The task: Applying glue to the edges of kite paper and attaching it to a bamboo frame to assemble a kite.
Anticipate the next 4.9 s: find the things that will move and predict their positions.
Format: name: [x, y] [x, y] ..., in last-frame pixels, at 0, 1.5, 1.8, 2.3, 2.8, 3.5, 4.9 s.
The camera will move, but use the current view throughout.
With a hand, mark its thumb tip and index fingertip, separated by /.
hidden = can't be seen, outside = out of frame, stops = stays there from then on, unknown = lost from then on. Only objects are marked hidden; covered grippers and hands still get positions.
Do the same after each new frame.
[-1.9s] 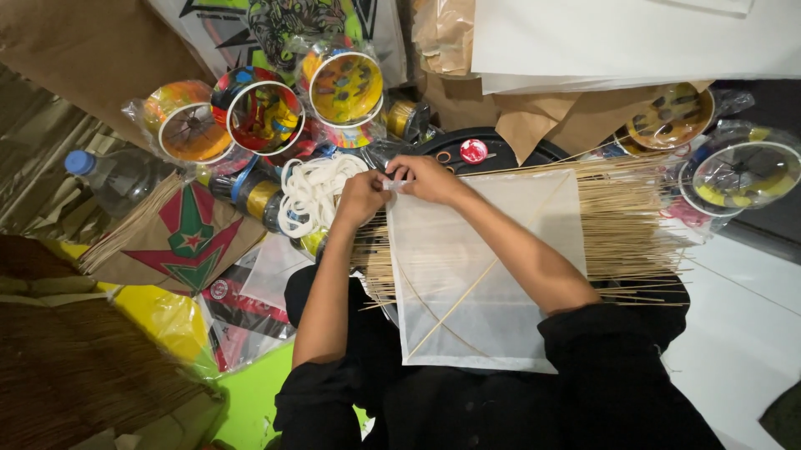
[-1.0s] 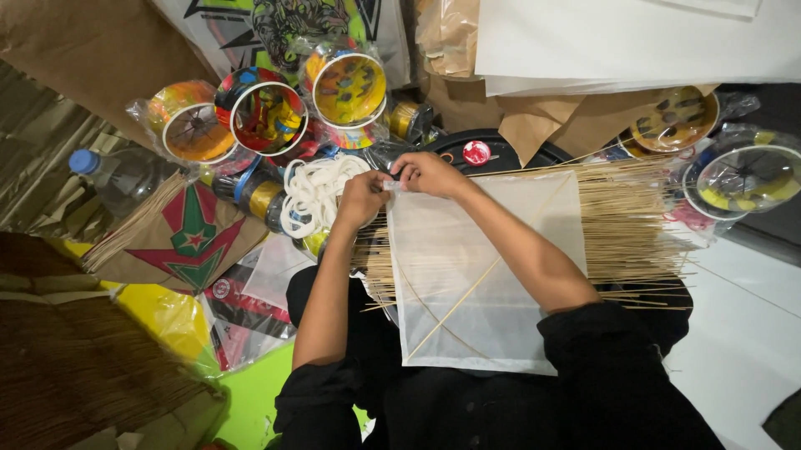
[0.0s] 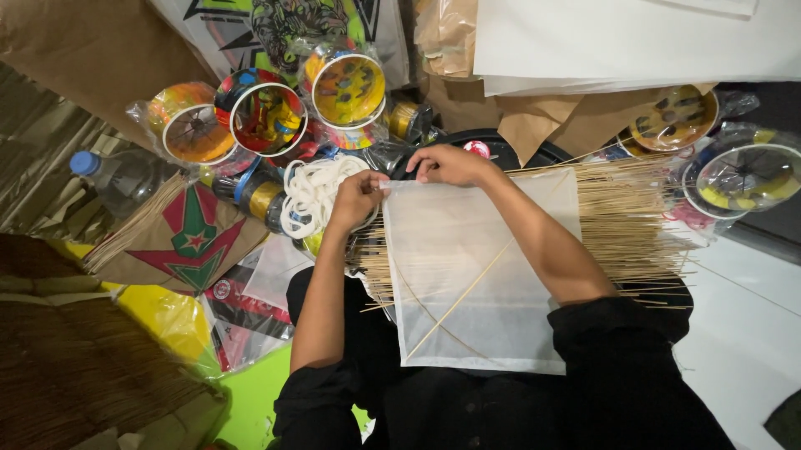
right hand: [424, 183]/[412, 173] [481, 178]/[469, 164] [480, 177]/[471, 164] [507, 170]/[496, 159] [511, 175]/[500, 159] [526, 170]/[517, 154] [545, 177]/[536, 164]

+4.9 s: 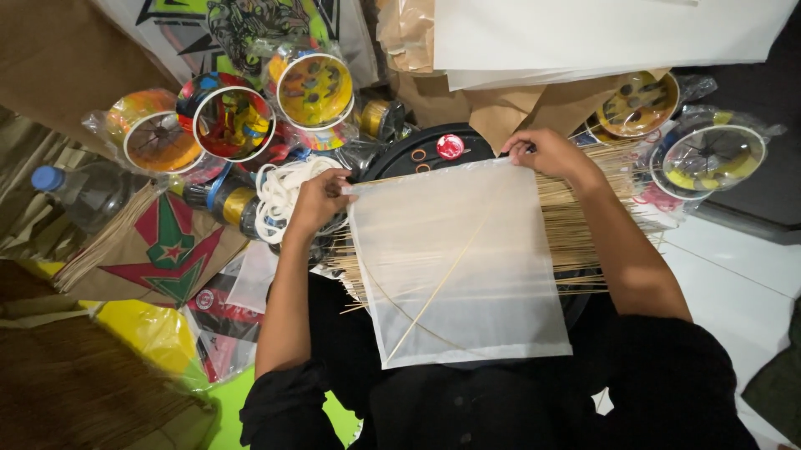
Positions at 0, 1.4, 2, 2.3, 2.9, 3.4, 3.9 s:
left hand: [354, 202]/[351, 175] [357, 198]/[349, 161] [355, 189]/[352, 179] [354, 191]/[351, 180] [353, 196]/[351, 185] [344, 185]/[341, 171] [341, 183]/[332, 172]
right hand: [514, 167]/[506, 154] [373, 192]/[370, 185] [374, 190]/[370, 180] [375, 189]/[370, 180] [377, 184]/[369, 185] stops

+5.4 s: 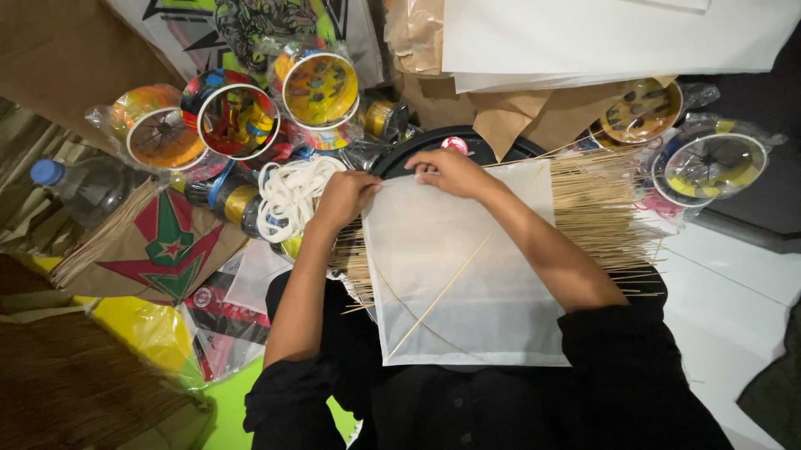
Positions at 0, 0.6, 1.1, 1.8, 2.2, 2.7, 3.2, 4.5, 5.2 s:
left hand: [379, 187]/[383, 184] [374, 188]/[383, 186] [371, 187]/[382, 186] [369, 187]/[379, 186] [371, 187]/[380, 184] [371, 193]/[383, 188] [374, 190]/[377, 190] [365, 196]/[375, 177] [405, 175]/[401, 174]
right hand: [421, 182]/[409, 169] [466, 180]/[463, 174] [504, 175]/[497, 169] [524, 172]/[523, 161] [532, 170]/[530, 161] [541, 170]/[536, 165] [547, 171]/[540, 168] [551, 171]/[545, 168] [553, 171]/[547, 168]

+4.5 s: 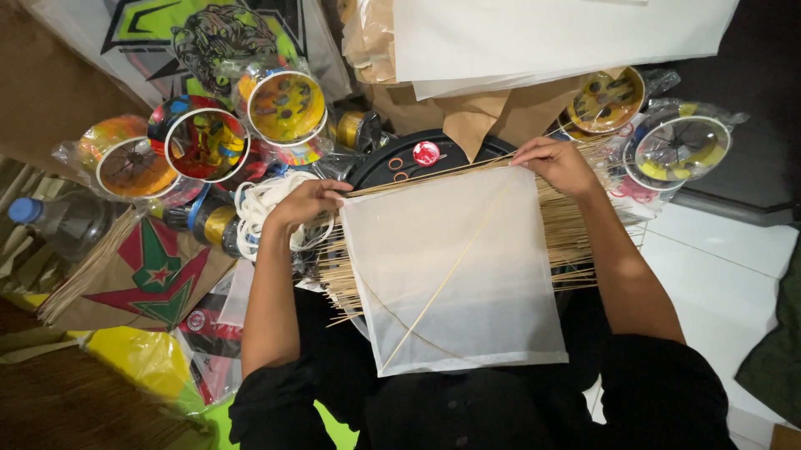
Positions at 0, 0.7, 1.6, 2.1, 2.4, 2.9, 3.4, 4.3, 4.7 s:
left hand: [342, 206]/[350, 188] [378, 183]/[376, 182] [411, 188]/[409, 195] [409, 188]/[408, 193] [410, 191]/[408, 195] [406, 192]/[407, 196] [398, 192]/[401, 196] [366, 200]/[369, 196] [358, 204]/[362, 194]
right hand: [520, 166]/[514, 163] [523, 166]/[516, 163] [529, 165]/[522, 162] [534, 167]/[526, 163] [551, 147]/[539, 137] [525, 160]/[520, 152] [532, 161]/[522, 148] [541, 158]/[531, 144] [543, 159]/[533, 142]

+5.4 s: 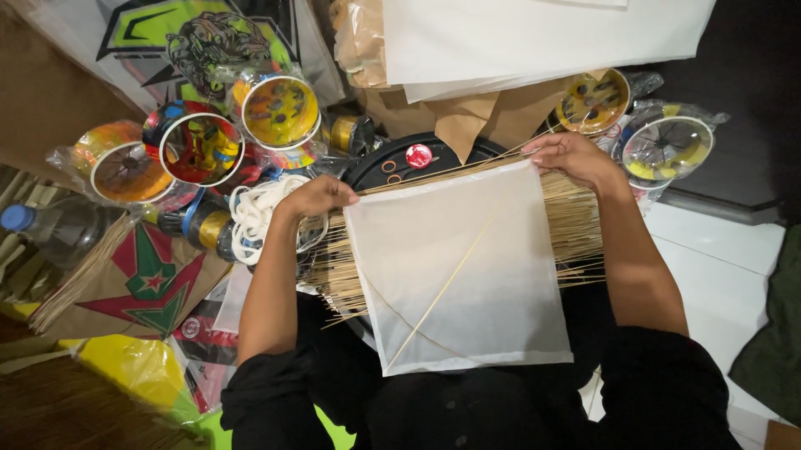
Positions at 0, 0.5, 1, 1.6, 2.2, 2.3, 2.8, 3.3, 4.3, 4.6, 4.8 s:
left hand: [352, 202]/[356, 202] [402, 199]/[400, 200] [440, 188]/[441, 189] [467, 186]/[464, 186] [487, 177]/[486, 179] [492, 178]/[491, 176] [497, 174]/[496, 175] [480, 183]/[477, 181] [377, 199]/[374, 199] [368, 199]/[365, 200] [365, 185]/[361, 189]
right hand: [536, 163]/[526, 147] [530, 161]/[521, 144] [531, 163]/[521, 147] [532, 163]/[521, 147] [530, 164]/[521, 148] [529, 163]/[521, 148] [530, 162]/[516, 146] [519, 167]/[514, 147] [530, 164]/[527, 142] stops

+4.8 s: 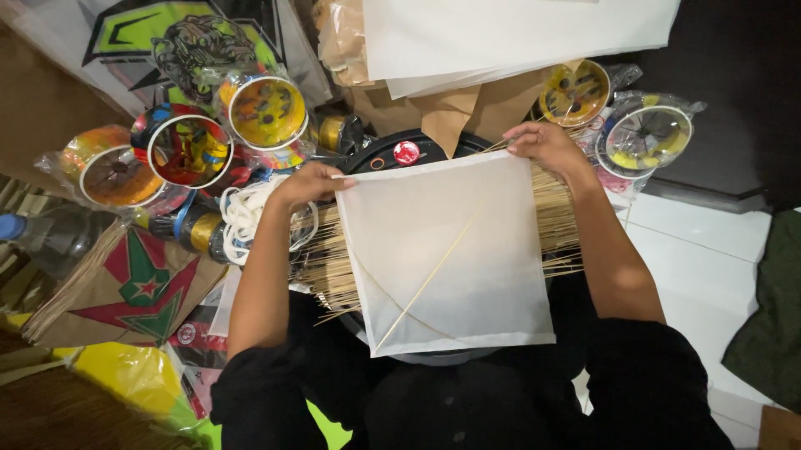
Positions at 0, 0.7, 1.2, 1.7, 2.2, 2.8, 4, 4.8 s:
white paper kite with bamboo frame: [446, 252] [441, 250] [438, 249] [434, 247] [434, 247] [426, 247] [417, 255] [416, 257]
small red glue cup: [405, 153] [405, 153] [405, 153] [405, 153] [405, 153] [405, 153] [402, 158] [416, 173]
left hand: [350, 184]/[346, 188] [341, 182]/[340, 184] [338, 167]/[340, 176] [321, 163]/[322, 165] [329, 166]/[328, 168] [334, 193]/[318, 177] [417, 252]/[399, 204] [400, 228]/[385, 188]
right hand: [509, 153]/[507, 134] [506, 148]/[507, 128] [509, 143]/[510, 127] [516, 145]/[511, 133] [514, 144]/[511, 134] [496, 158]/[498, 141] [394, 171]/[403, 134] [414, 188]/[417, 155]

